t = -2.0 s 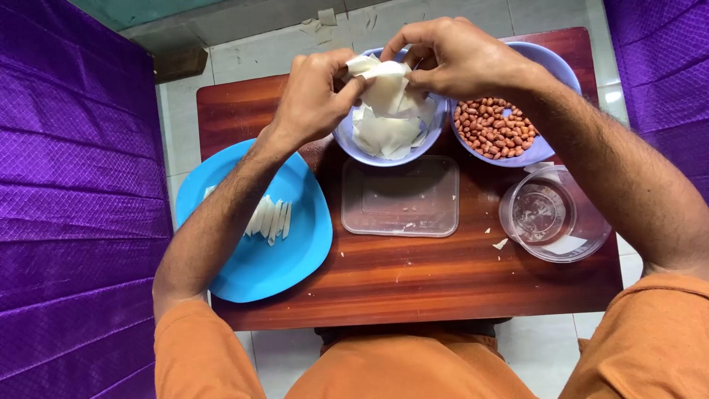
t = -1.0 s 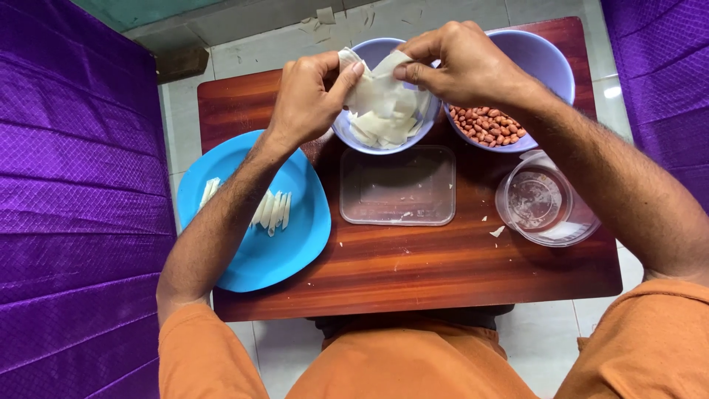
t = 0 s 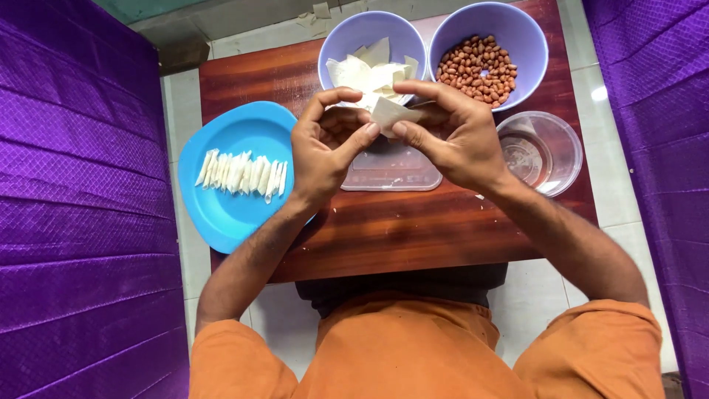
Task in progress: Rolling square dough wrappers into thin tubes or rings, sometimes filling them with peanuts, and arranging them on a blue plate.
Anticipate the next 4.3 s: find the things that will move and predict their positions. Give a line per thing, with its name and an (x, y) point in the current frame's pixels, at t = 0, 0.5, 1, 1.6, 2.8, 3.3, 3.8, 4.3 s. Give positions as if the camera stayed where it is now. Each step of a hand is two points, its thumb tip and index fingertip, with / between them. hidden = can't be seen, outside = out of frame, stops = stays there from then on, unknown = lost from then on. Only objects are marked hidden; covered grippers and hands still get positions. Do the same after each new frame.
small square dough wrapper: (392, 115) (386, 136) (383, 120) (383, 132) (384, 132) (375, 144) (385, 130) (384, 137)
left hand: (376, 127)/(357, 94) (378, 140)/(381, 125) (382, 137)/(375, 123) (380, 140)/(359, 110) (382, 142)/(373, 128) (367, 129)/(369, 126) (385, 142)/(379, 136) (373, 136)/(370, 135)
right hand: (396, 126)/(395, 78) (398, 135)/(385, 124) (384, 138)/(387, 125) (392, 123)/(391, 118) (386, 119)/(387, 95) (380, 137)/(380, 104) (392, 117)/(401, 79) (387, 123)/(392, 93)

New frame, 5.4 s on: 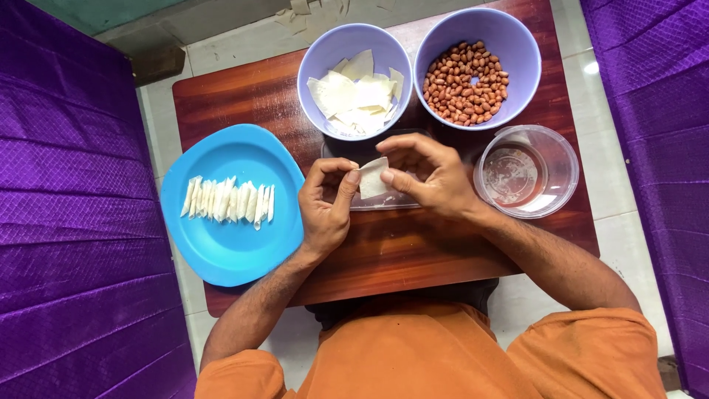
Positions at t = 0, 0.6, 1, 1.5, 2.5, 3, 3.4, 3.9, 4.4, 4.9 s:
small square dough wrapper: (373, 177) (380, 185) (381, 190) (383, 183) (376, 177) (381, 175) (374, 174) (379, 183) (375, 173) (337, 146)
left hand: (356, 172)/(355, 169) (373, 186)/(365, 166) (368, 189)/(366, 181) (367, 190)/(367, 181) (376, 180)/(370, 171) (370, 178)/(372, 172) (368, 178)/(369, 172) (365, 179)/(368, 175) (357, 175)/(358, 167) (322, 150)/(325, 146)
right hand: (385, 175)/(383, 147) (387, 176)/(382, 170) (388, 180)/(383, 177) (390, 175)/(385, 168) (377, 177)/(374, 168) (380, 175)/(374, 168) (382, 175)/(377, 168) (390, 173)/(385, 166) (390, 163)/(381, 154) (372, 220)/(364, 167)

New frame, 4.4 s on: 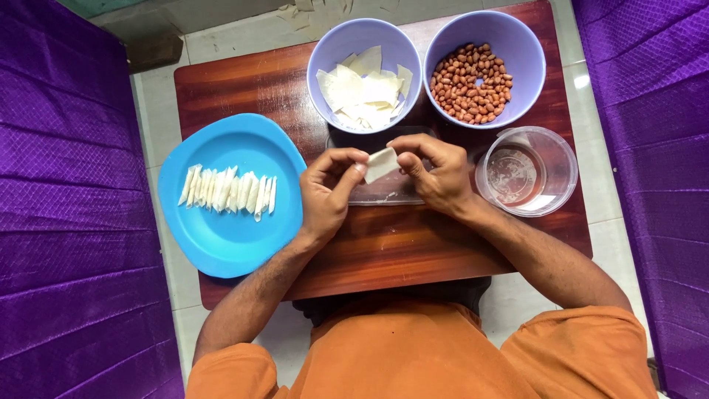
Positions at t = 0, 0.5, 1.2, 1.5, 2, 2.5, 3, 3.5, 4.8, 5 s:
small square dough wrapper: (381, 164) (342, 134) (333, 146) (369, 148) (385, 160) (382, 173) (377, 172) (378, 171) (379, 170) (379, 178)
clear rectangular plastic lid: (381, 168) (379, 165) (385, 181) (384, 188) stops
left hand: (363, 166)/(364, 157) (326, 139)/(330, 136) (321, 148)/(329, 144) (357, 155)/(359, 143) (383, 176)/(379, 157) (384, 186)/(383, 179) (364, 169)/(362, 160) (378, 172)/(372, 158) (376, 174)/(379, 164) (370, 170)/(371, 162)
right hand: (397, 155)/(387, 146) (373, 213)/(367, 160) (386, 220)/(374, 184) (380, 191)/(389, 169) (395, 159)/(393, 157) (386, 178)/(390, 172) (396, 162)/(392, 153) (388, 170)/(385, 163) stops

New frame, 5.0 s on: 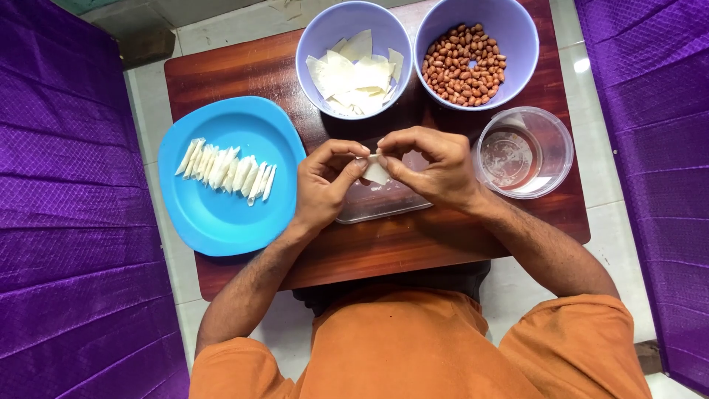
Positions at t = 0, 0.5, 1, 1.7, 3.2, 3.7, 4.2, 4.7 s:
left hand: (365, 161)/(366, 152) (360, 155)/(358, 144) (382, 173)/(360, 133) (382, 174)/(385, 155) (406, 168)/(409, 156) (402, 70)/(407, 58) (406, 61)/(407, 62) (417, 57)/(416, 39)
right hand: (385, 155)/(381, 147) (383, 155)/(382, 141) (389, 139)/(388, 118) (390, 133)/(385, 112) (480, 81)/(464, 45) (456, 86)/(443, 81) (449, 82)/(448, 74) (472, 48)/(461, 45)

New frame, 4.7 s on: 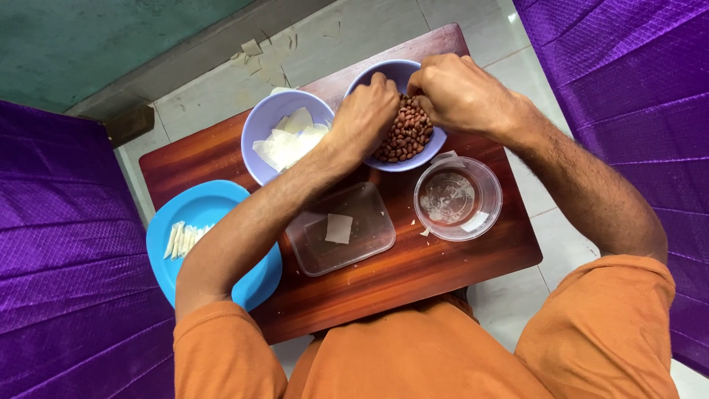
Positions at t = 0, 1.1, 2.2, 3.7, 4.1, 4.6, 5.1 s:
small square dough wrapper: (339, 228) (339, 228) (339, 228) (339, 228) (339, 228) (339, 228) (359, 241)
left hand: (383, 102)/(380, 86) (355, 103)/(356, 103) (379, 115)/(370, 111) (384, 101)/(376, 105) (379, 114)/(377, 113) (376, 174)/(372, 173) (357, 244)/(356, 242)
right hand: (428, 96)/(418, 93) (397, 114)/(382, 104) (408, 110)/(406, 109) (402, 98)/(394, 96) (414, 96)/(396, 88) (385, 174)/(377, 175) (374, 245)/(373, 241)

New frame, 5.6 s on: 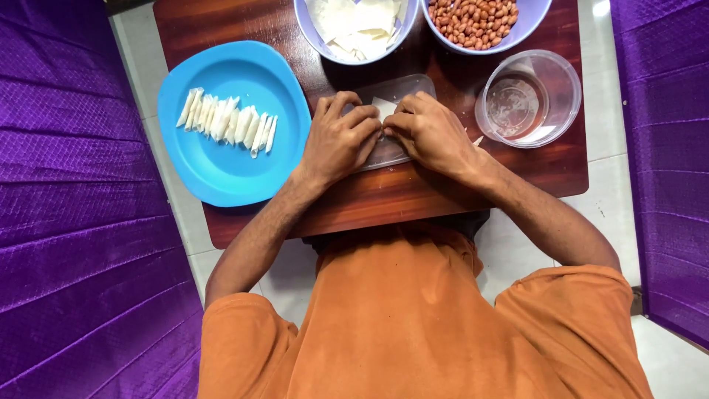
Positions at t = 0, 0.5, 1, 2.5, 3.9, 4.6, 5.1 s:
right hand: (389, 132)/(389, 128) (395, 134)/(391, 130) (390, 126)/(396, 129) (393, 125)/(396, 124) (392, 121)/(394, 118) stops

